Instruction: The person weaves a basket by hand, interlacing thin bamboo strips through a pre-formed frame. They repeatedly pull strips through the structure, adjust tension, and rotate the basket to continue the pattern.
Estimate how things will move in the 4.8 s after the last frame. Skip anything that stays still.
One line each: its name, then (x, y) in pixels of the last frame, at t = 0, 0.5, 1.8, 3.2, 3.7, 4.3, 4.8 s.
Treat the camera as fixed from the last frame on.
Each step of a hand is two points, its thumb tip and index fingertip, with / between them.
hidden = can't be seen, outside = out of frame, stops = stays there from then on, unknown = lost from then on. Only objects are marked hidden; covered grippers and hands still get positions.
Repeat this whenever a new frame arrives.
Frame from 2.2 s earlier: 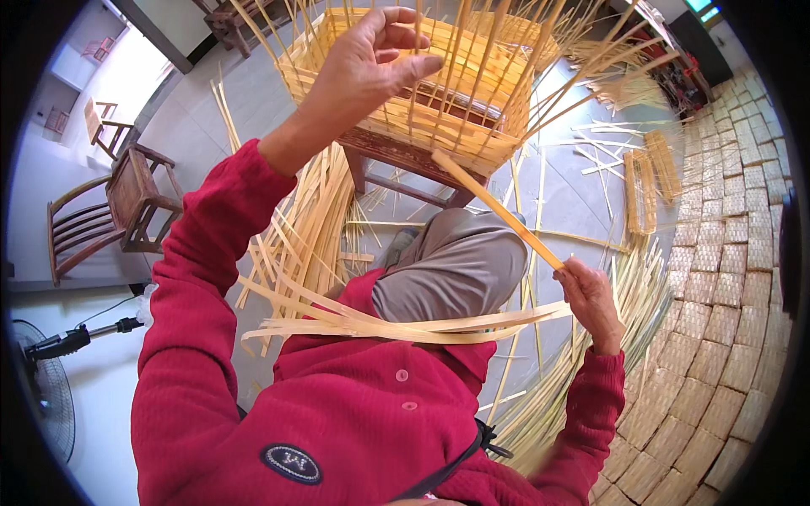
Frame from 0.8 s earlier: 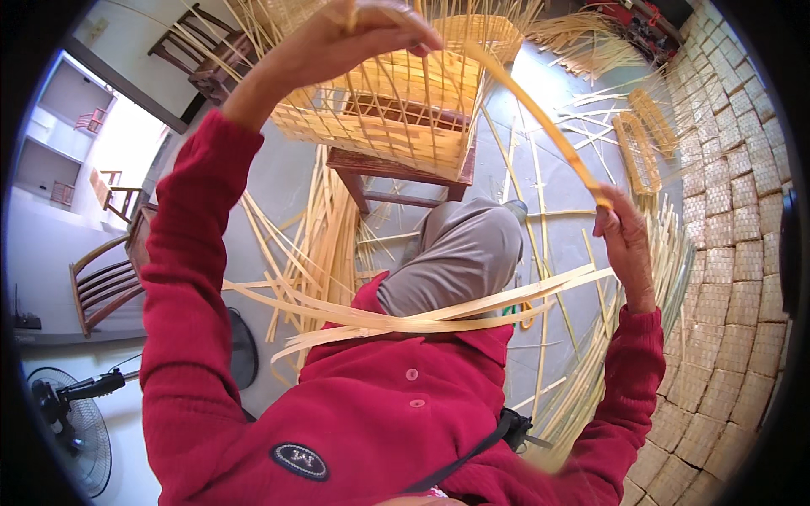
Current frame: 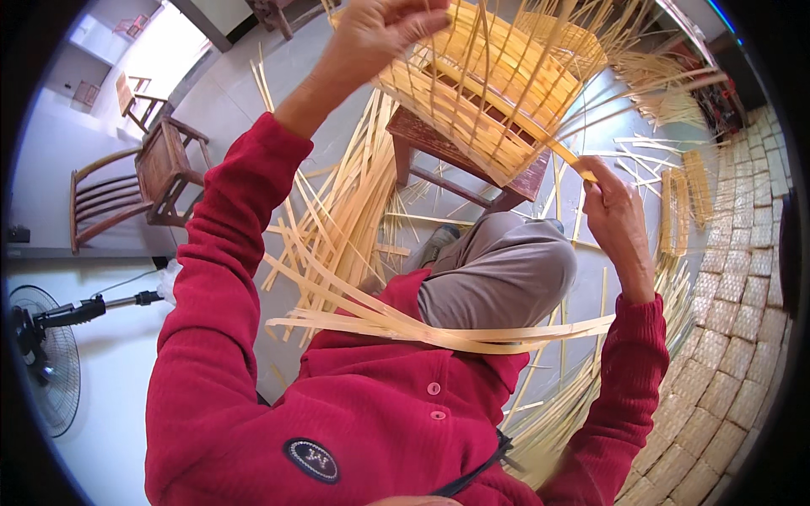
partly woven bamboo basket: (471, 91) (484, 104) (452, 60) (486, 51) (462, 52) (461, 44) (462, 38)
long flat bamboo weaving strip: (547, 139) (541, 152) hidden (613, 109) (568, 94) (557, 186) (541, 189)
left hand: (437, 19)/(447, 4) (434, 76)/(433, 70) (514, 136)/(526, 118) (452, 123)/(452, 106) (440, 95)/(442, 86) (451, 113)/(447, 102) (442, 100)/(439, 91)
right hand: (593, 186)/(580, 167) (585, 189)/(574, 173) (538, 142)/(531, 135) (477, 116)/(480, 108) (483, 78)/(489, 78) (501, 78)/(482, 64) (511, 67)/(496, 72)

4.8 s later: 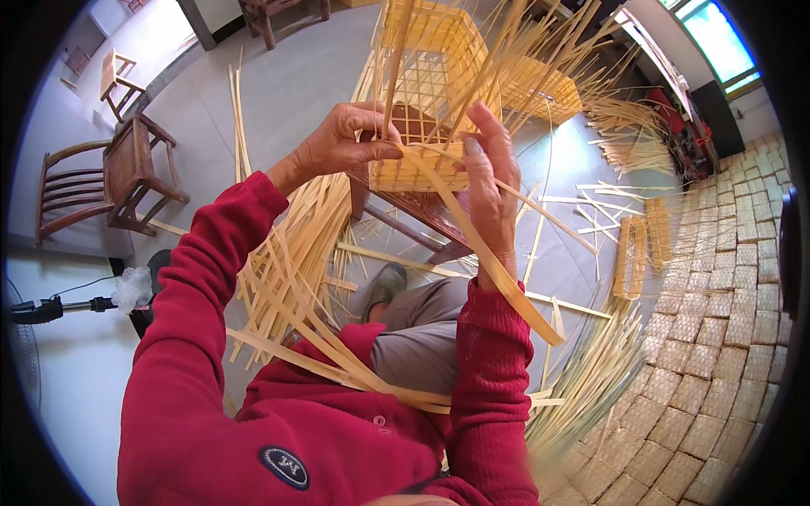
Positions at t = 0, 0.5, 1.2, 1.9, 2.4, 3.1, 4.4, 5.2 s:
partly woven bamboo basket: (430, 95) (434, 95) (431, 105) (425, 126) (421, 120) (428, 133) (449, 165) (449, 141)
long flat bamboo weaving strip: (487, 257) (497, 232) (517, 143) (453, 134) (432, 140) (440, 170) (524, 201) (535, 182)
left hand: (399, 157)/(398, 146) (403, 162)/(400, 151) (419, 150)/(413, 148) (353, 122)/(352, 114) (361, 106)/(358, 82) (374, 153)/(352, 108) (415, 181)/(420, 173) (415, 171)/(430, 155)
right hand: (475, 135)/(458, 136) (532, 150)/(533, 114) (557, 170)/(550, 161) (489, 146)/(497, 144) (487, 179)/(481, 167) (468, 202)/(459, 200) (435, 177)/(446, 173) (438, 164)/(453, 164)

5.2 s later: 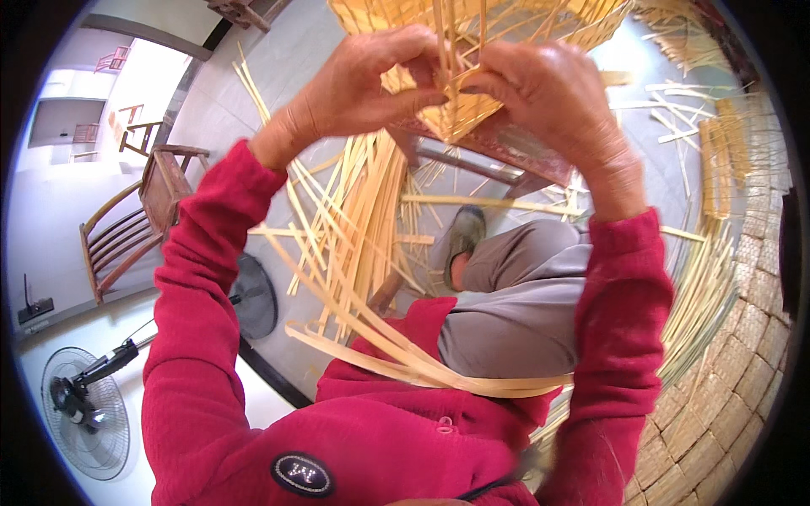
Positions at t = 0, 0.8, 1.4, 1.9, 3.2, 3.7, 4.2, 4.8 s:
partly woven bamboo basket: (475, 44) (482, 121) (515, 30) (539, 33) (486, 35) (491, 27) (502, 12) (502, 19)
long flat bamboo weaving strip: (613, 78) (617, 162) (612, 217) (599, 76) (656, 115) (668, 125) (706, 148) hidden
left hand: (442, 96)/(454, 70) (484, 72)/(466, 76) (478, 76)/(465, 69) (478, 74)/(464, 69) (367, 64)/(363, 57) (417, 115)/(418, 96) (531, 61)/(529, 49) (525, 34)/(524, 21)
right hand: (471, 78)/(493, 74) (601, 50)/(584, 45) (590, 51)/(576, 32) (643, 92)/(628, 90) (632, 93)/(615, 76) (632, 90)/(621, 87) (558, 104)/(566, 38) (560, 87)/(554, 60)

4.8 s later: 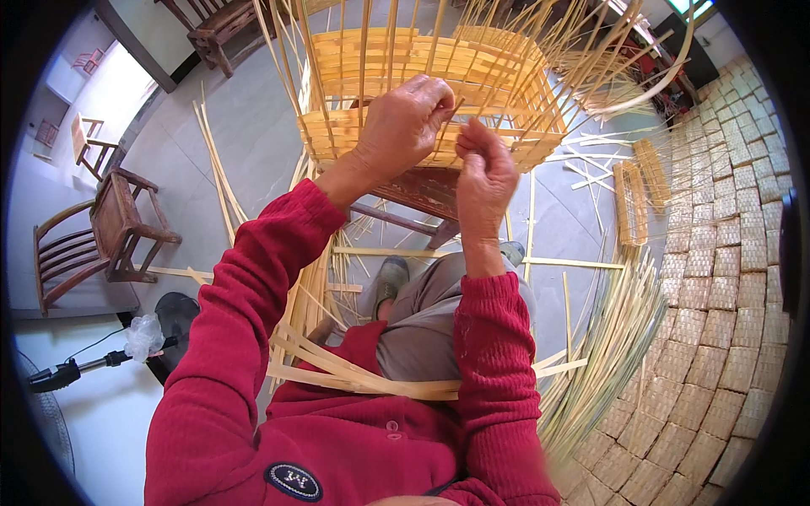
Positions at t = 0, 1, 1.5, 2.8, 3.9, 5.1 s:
partly woven bamboo basket: (433, 96) (415, 112) (417, 124) (390, 101) (411, 104) (393, 109)
long flat bamboo weaving strip: (658, 89) (535, 141) (535, 138) (539, 251) (581, 200) (624, 195)
left hand: (448, 108)/(448, 98) (324, 156)/(337, 135) (330, 162)/(335, 142) (436, 150)/(435, 142) (485, 155)/(506, 136) (498, 132)/(496, 127)
right hand: (470, 146)/(467, 126) (485, 129)/(480, 131) (486, 128)/(480, 128) (484, 140)/(489, 110) (549, 190)/(556, 175) (539, 160)/(543, 149)

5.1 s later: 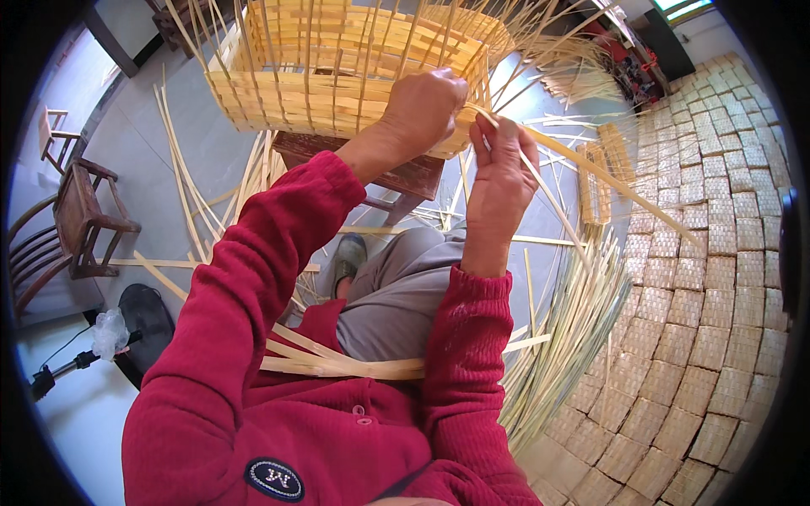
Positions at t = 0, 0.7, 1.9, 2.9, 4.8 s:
partly woven bamboo basket: (348, 78) (319, 91) (342, 98) (311, 54) (337, 78)
long flat bamboo weaving strip: (589, 167) (497, 178) (463, 81) (436, 81) (475, 77)
left hand: (457, 102)/(455, 98) (373, 126)/(372, 114) (340, 139)/(341, 126) (314, 118)/(319, 108) (329, 126)/(328, 118)
right hand: (498, 129)/(504, 119) (393, 130)/(399, 130) (355, 128)/(377, 118) (403, 98)/(390, 92) (497, 96)/(477, 102)

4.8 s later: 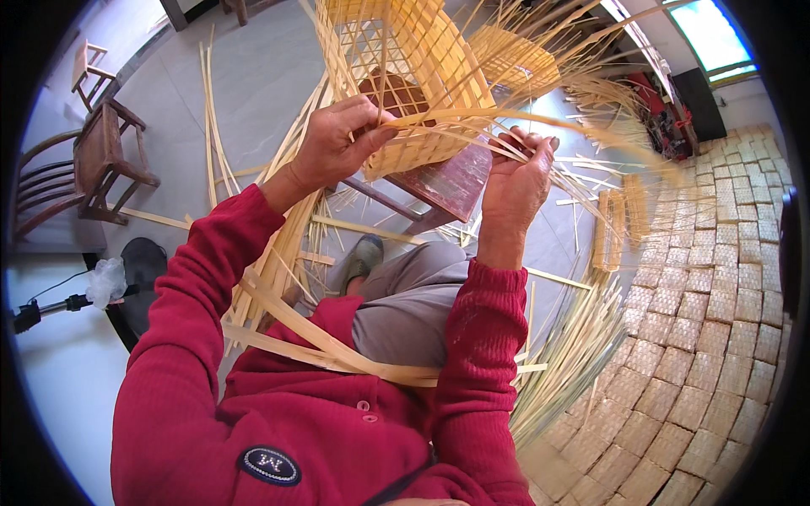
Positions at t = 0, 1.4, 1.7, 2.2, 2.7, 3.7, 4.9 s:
partly woven bamboo basket: (408, 86) (383, 73) (388, 69) (429, 93) (421, 79) (440, 87) (413, 64)
long flat bamboo weaving strip: (538, 119) (496, 147) (498, 158) (513, 179) (514, 186) (519, 183) (504, 155)
left hand: (391, 132)/(391, 123) (321, 97)/(303, 39) (332, 73)/(307, 56) (356, 63)/(348, 37) (429, 144)/(406, 99) (439, 113)/(446, 75) (420, 120)/(419, 111)
right hand: (551, 139)/(532, 141) (465, 136)/(464, 127) (466, 145)/(462, 134) (475, 156)/(475, 144) (468, 150)/(463, 138) (472, 146)/(472, 133) (411, 145)/(421, 155)

